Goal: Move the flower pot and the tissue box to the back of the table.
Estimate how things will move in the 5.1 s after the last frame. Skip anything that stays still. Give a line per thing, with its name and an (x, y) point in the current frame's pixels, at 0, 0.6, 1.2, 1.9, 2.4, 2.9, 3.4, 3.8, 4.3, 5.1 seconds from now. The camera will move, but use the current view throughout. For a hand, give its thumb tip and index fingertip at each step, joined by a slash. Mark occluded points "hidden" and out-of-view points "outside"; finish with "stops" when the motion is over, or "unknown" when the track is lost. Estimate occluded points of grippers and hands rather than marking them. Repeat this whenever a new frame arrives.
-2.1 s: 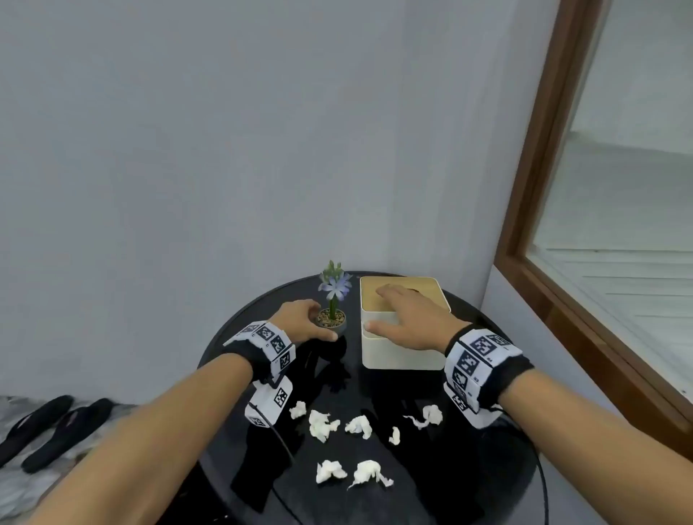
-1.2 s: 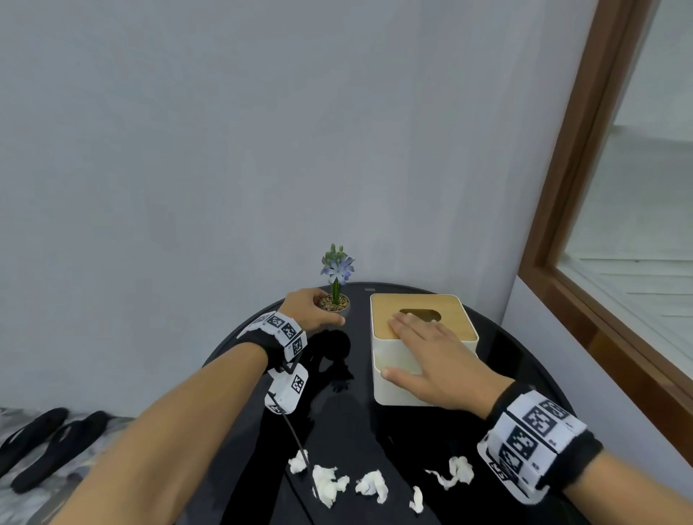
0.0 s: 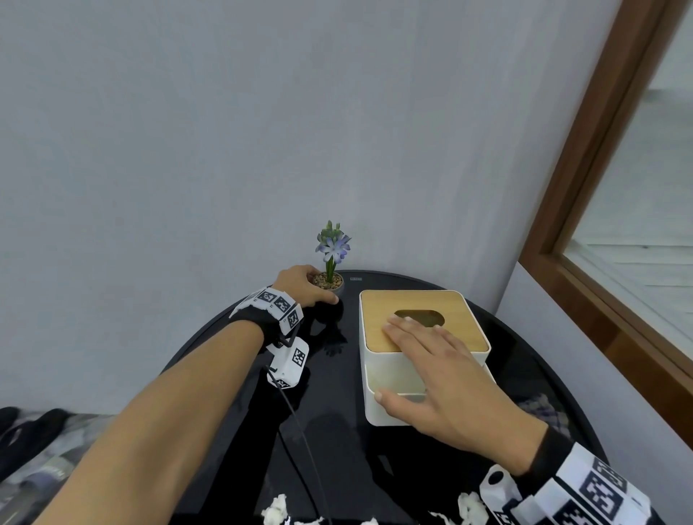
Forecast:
white tissue box with wooden lid: (423, 352) (423, 352) (423, 352) (423, 358) (419, 350) (412, 304) (404, 290) (401, 287) (404, 287) (404, 295)
left hand: (342, 301)/(327, 283) (335, 304)/(313, 287) (343, 356)/(326, 316) (411, 404)/(380, 343) (399, 401)/(378, 354) (393, 341)/(378, 306) (385, 317)/(374, 291) (382, 317)/(366, 285) (384, 319)/(369, 288) (390, 392)/(367, 331)
right hand: (376, 386)/(379, 317) (377, 390)/(379, 322) (394, 393)/(405, 323) (456, 423)/(475, 357) (453, 403)/(471, 347) (440, 336)/(457, 299) (431, 318)/(445, 287) (427, 316)/(441, 282) (434, 318)/(443, 282) (446, 408)/(460, 335)

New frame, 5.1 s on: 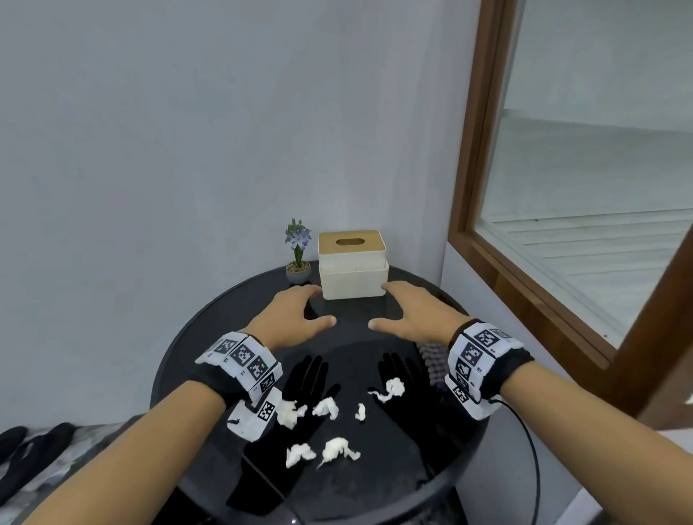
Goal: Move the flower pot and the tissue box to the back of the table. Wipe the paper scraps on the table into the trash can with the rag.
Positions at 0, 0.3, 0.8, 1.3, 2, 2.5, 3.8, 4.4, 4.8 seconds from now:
gray checkered rag: (434, 360) (434, 359) (434, 356) (426, 351) (333, 393) (383, 401) (303, 378) (329, 412) (310, 408)
large crumpled white paper scrap: (289, 413) (289, 413) (289, 413) (289, 413) (289, 413) (289, 413) (289, 413) (289, 413) (273, 409)
crumpled white paper scrap: (326, 408) (326, 408) (326, 408) (326, 408) (326, 411) (282, 422) (282, 422) (282, 422) (274, 427)
tiny white paper scrap: (361, 411) (361, 411) (361, 411) (361, 411) (340, 418) (339, 418) hidden hidden hidden
white paper scrap with a thin tail: (393, 389) (393, 389) (393, 389) (393, 389) (344, 412) (347, 416) hidden hidden hidden
crumpled white paper scrap: (300, 455) (300, 455) (300, 455) (300, 455) (300, 455) (300, 455) (300, 455) (300, 455) (267, 448)
twisted white paper scrap: (338, 449) (338, 449) (338, 449) (338, 449) (338, 449) (338, 449) (338, 449) (338, 449) (277, 436)
left hand: (335, 318)/(320, 286) (321, 374)/(305, 334) (275, 464)/(264, 417) (268, 465)/(259, 431) (264, 465)/(253, 431) (260, 467)/(248, 428) (241, 477)/(222, 432) (239, 483)/(223, 435) (232, 487)/(216, 435)
right hand: (370, 322)/(383, 282) (374, 370)/(384, 320) (426, 364)/(433, 343) (429, 365)/(429, 345) (353, 396)/(341, 397) (397, 426)/(395, 418) (318, 376)/(318, 377) (308, 446)/(336, 415) (289, 439)/(313, 400)

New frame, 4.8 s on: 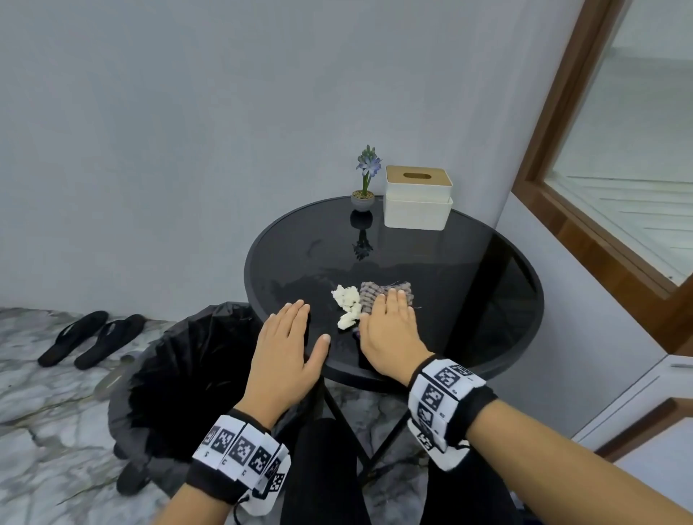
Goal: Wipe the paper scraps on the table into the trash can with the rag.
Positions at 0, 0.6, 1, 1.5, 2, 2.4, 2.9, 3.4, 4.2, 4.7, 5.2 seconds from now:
gray checkered rag: (384, 297) (318, 281) (271, 274) (229, 271) (280, 274) (271, 274) (286, 294) (312, 273) (299, 311) (332, 332) (333, 310)
small crumpled white paper scrap: (338, 293) (284, 279) hidden hidden hidden hidden hidden hidden hidden hidden hidden
large crumpled white paper scrap: (348, 298) (291, 286) (257, 289) hidden hidden hidden hidden hidden hidden hidden hidden
crumpled white paper scrap: (345, 322) (292, 307) hidden hidden hidden hidden hidden hidden hidden hidden hidden
left hand: (325, 337)/(307, 304) (288, 340)/(259, 304) (240, 348)/(209, 319) (233, 342)/(206, 317) (249, 323)/(228, 298) (260, 322)/(246, 296) (259, 321)/(252, 300) (284, 315)/(264, 291) (268, 327)/(260, 291) (264, 327)/(262, 292) (283, 316)/(277, 291)
right hand: (366, 317)/(384, 294) (300, 311)/(318, 277) (258, 305)/(271, 282) (245, 274)/(237, 267) (300, 266)/(291, 263) (275, 295)/(277, 282) (307, 302)/(297, 297) (309, 295)/(315, 272) (310, 336)/(297, 306) (344, 357)/(331, 324) (330, 326)/(330, 300)

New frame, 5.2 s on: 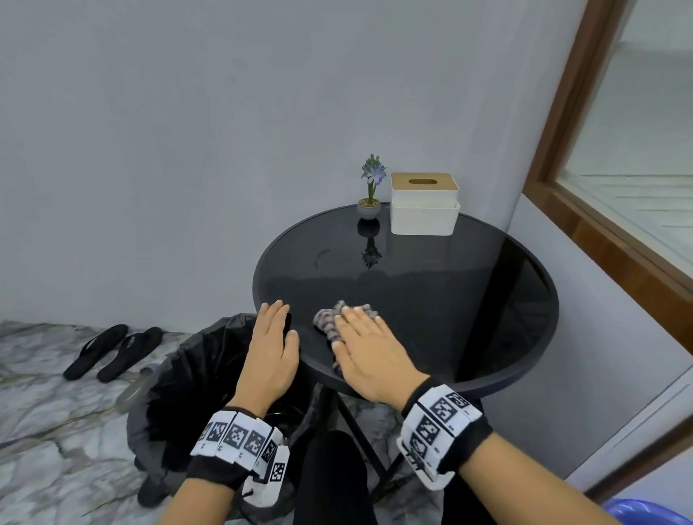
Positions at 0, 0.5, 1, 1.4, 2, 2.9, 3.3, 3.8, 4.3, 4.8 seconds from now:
gray checkered rag: (341, 322) (429, 326) (381, 328) (439, 317) (438, 319) (456, 301) (492, 285) (498, 277) (497, 277) (504, 277)
left hand: (291, 329)/(286, 303) (307, 325)/(296, 302) (350, 310)/(338, 287) (355, 318)/(343, 296) (356, 321)/(345, 297) (359, 326)/(346, 300) (359, 327)/(346, 300) (361, 325)/(347, 300) (359, 325)/(344, 301) (362, 313)/(345, 288)
right hand: (338, 338)/(338, 312) (431, 353)/(434, 334) (380, 351)/(372, 318) (445, 333)/(436, 306) (449, 337)/(436, 307) (464, 312)/(454, 286) (497, 293)/(492, 271) (498, 285)/(499, 266) (497, 287)/(499, 270) (495, 292)/(499, 278)

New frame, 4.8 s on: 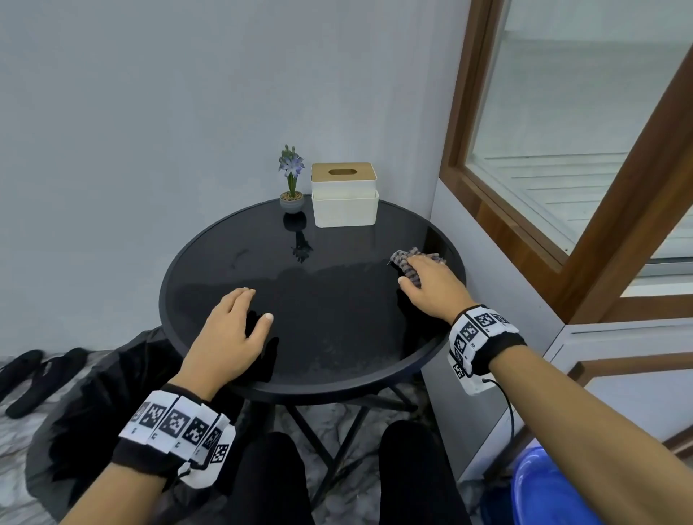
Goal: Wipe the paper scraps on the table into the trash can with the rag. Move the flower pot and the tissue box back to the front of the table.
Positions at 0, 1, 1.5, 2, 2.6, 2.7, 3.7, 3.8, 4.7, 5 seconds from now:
small flower pot with blue flower: (291, 202) (291, 202) (291, 202) (291, 202) (291, 204) (290, 209) (284, 245) stops
gray checkered rag: (414, 263) (417, 279) stops
left hand: (268, 315)/(253, 290) (278, 241)/(261, 220) (288, 209)/(269, 192) (299, 205)/(278, 195) (301, 211)/(285, 200) (300, 215)/(286, 204) (294, 257)/(278, 237) (295, 257)/(277, 236) (296, 260)/(275, 239) (290, 263)/(263, 245)
right hand: (402, 279)/(409, 265) (351, 229)/(357, 215) (322, 186)/(332, 168) (313, 195)/(322, 176) (314, 196)/(323, 175) (314, 196)/(323, 175) (319, 209)/(327, 186) (319, 212)/(328, 190) (329, 227)/(339, 205) (333, 231)/(342, 209)

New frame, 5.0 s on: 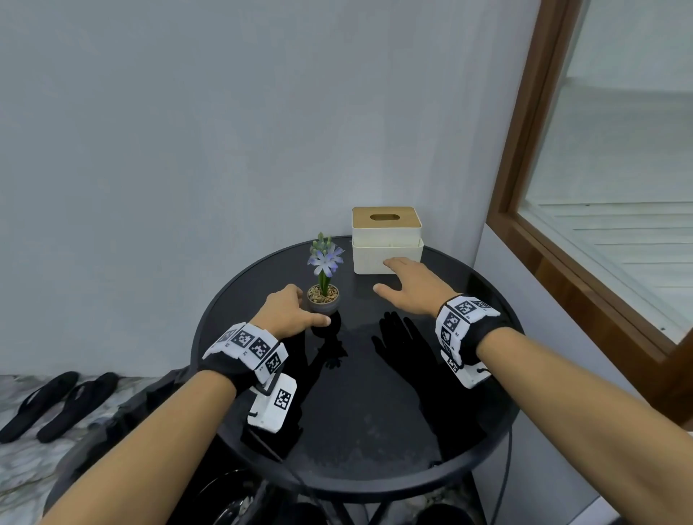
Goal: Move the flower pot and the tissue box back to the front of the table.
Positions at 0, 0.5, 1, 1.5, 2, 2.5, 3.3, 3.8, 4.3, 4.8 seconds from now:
white tissue box with wooden lid: (388, 239) (388, 239) (388, 239) (385, 240) (387, 244) (397, 264) (400, 291) (399, 298) stops
left hand: (329, 319)/(301, 294) (364, 328)/(339, 302) (394, 281)/(371, 266) (382, 260)/(357, 248) (383, 259)/(363, 249) (391, 284)/(372, 275) (384, 310)/(371, 297) (381, 320)/(366, 302) (385, 325)/(367, 301) (379, 326)/(370, 302)
right hand: (377, 286)/(386, 260) (393, 284)/(403, 259) (407, 275)/(414, 251) (410, 253)/(418, 242) (415, 255)/(419, 253) (427, 282)/(439, 282) (436, 315)/(440, 303) (437, 329)/(439, 314) (440, 336)/(451, 308) (428, 338)/(439, 310)

